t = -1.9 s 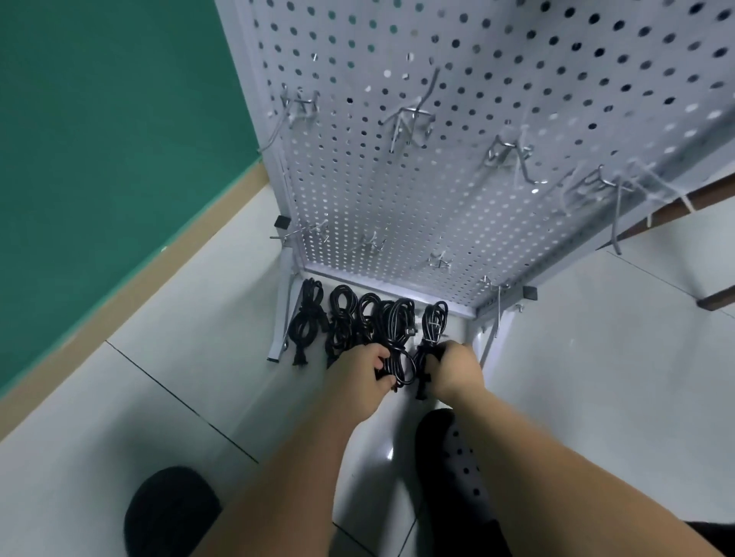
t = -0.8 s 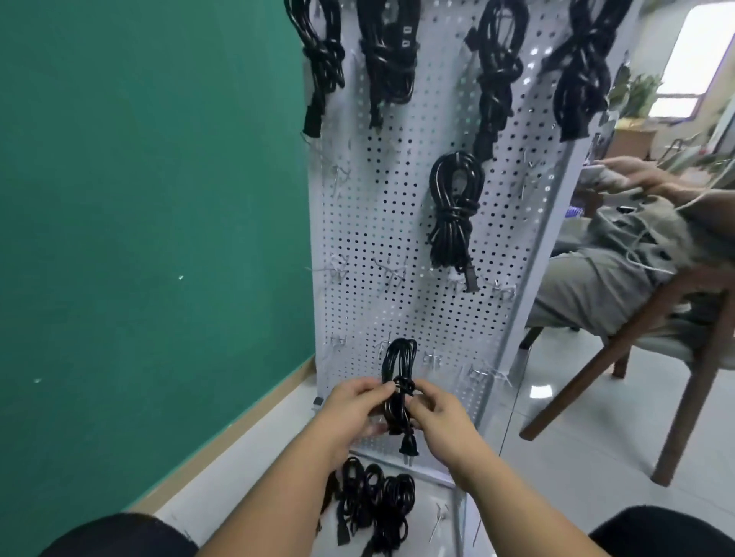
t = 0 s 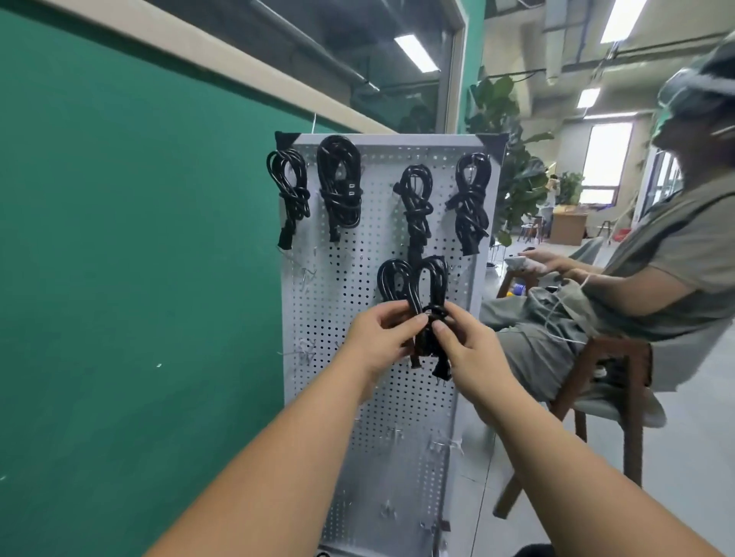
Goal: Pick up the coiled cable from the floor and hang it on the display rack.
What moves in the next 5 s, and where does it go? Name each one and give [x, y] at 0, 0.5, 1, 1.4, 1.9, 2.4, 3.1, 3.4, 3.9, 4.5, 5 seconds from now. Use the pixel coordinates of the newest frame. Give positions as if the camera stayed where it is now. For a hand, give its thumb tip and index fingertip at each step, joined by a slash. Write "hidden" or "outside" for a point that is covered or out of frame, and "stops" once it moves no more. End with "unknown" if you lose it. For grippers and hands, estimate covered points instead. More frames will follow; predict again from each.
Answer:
coiled black power cable: [433, 312] [444, 298] [443, 311] stops
thick coiled black power cable: outside outside outside outside outside outside outside outside [335, 474] [271, 389] [271, 370]
left hand: [424, 320]/[423, 309] [445, 297]/[436, 289] [434, 338]/[423, 320] [387, 466]/[380, 443] outside outside outside [334, 548]/outside [322, 484]/[329, 488] [258, 393]/[268, 387] [255, 373]/[261, 369]
right hand: [438, 323]/[431, 302] [459, 303]/[457, 289] [453, 339]/[463, 319] [419, 458]/[429, 438] outside outside outside outside/[358, 556] [323, 509]/[341, 483] [283, 379]/[291, 382] [279, 365]/[279, 363]

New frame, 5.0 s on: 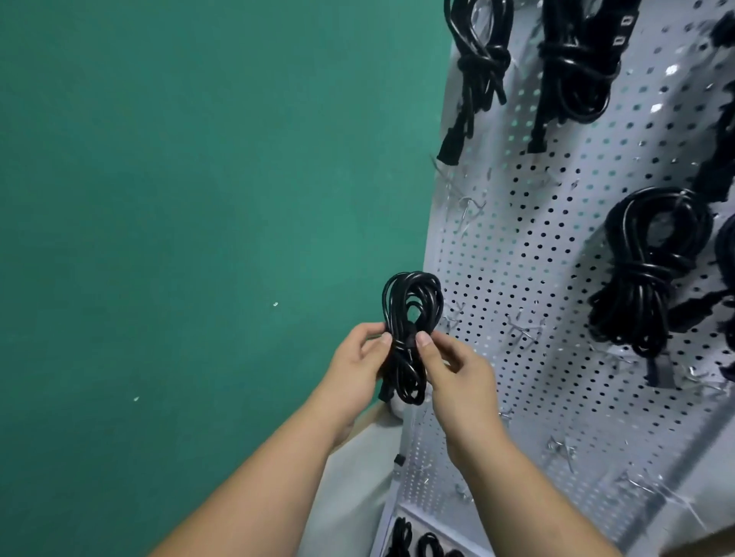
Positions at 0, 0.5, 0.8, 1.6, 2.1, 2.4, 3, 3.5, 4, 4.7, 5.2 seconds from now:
thick coiled black power cable: [409, 338] [418, 343] [426, 352] [420, 344] stops
small coiled black power cable: outside outside outside outside outside outside outside outside [448, 487] [496, 366] [506, 363]
left hand: [387, 338]/[394, 333] [408, 344]/[407, 343] [417, 365]/[413, 346] [404, 486]/[392, 444] outside outside outside outside [446, 494]/[447, 498] [487, 359]/[488, 356] [503, 351]/[492, 353]
right hand: [424, 335]/[423, 332] [429, 339]/[433, 338] [435, 357]/[442, 348] [440, 486]/[447, 445] outside outside outside outside [462, 524]/[463, 512] [524, 383]/[521, 374] [528, 369]/[525, 361]

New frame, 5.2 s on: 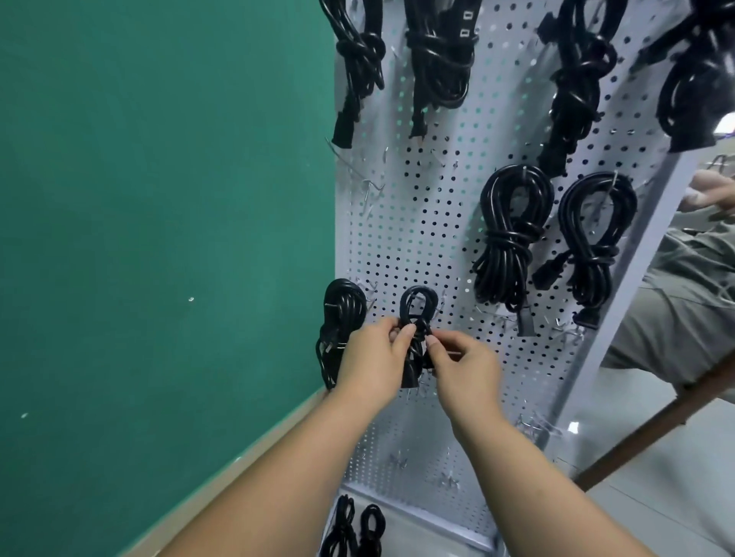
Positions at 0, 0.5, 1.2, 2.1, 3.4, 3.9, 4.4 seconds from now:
coiled black power cable: [371, 533] [371, 533] [371, 533] [371, 533] [394, 501] [440, 419] [466, 353]
left hand: [408, 321]/[401, 325] [413, 356]/[394, 325] [377, 498]/[368, 455] outside [391, 489]/[384, 480] [437, 410]/[428, 399] [454, 338]/[445, 333]
right hand: [431, 335]/[429, 328] [430, 371]/[439, 348] [413, 476]/[410, 437] outside [378, 529]/[403, 508] [445, 425]/[456, 422] [477, 350]/[482, 345]

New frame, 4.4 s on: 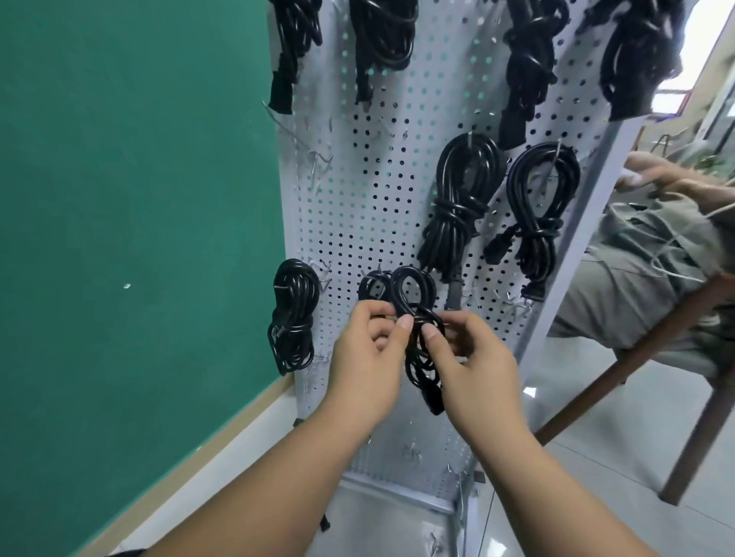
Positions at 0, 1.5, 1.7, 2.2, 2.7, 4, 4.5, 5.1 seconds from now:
coiled black power cable: [419, 331] [443, 339] [444, 342] [440, 321] stops
coiled black power cable: [304, 523] [304, 523] [304, 523] [304, 523] [304, 523] [323, 499] [384, 429] [477, 373]
left hand: [406, 317]/[397, 311] [423, 327]/[425, 314] [428, 348]/[427, 320] [363, 443]/[367, 426] [279, 534]/[279, 522] [309, 503]/[307, 496] [371, 433]/[373, 436] [474, 381]/[475, 363]
right hand: [428, 328]/[433, 322] [457, 331]/[464, 337] [453, 344]/[462, 345] [404, 436]/[405, 421] [324, 531]/[334, 517] [321, 511]/[332, 496] [374, 448]/[396, 424] [492, 376]/[498, 366]

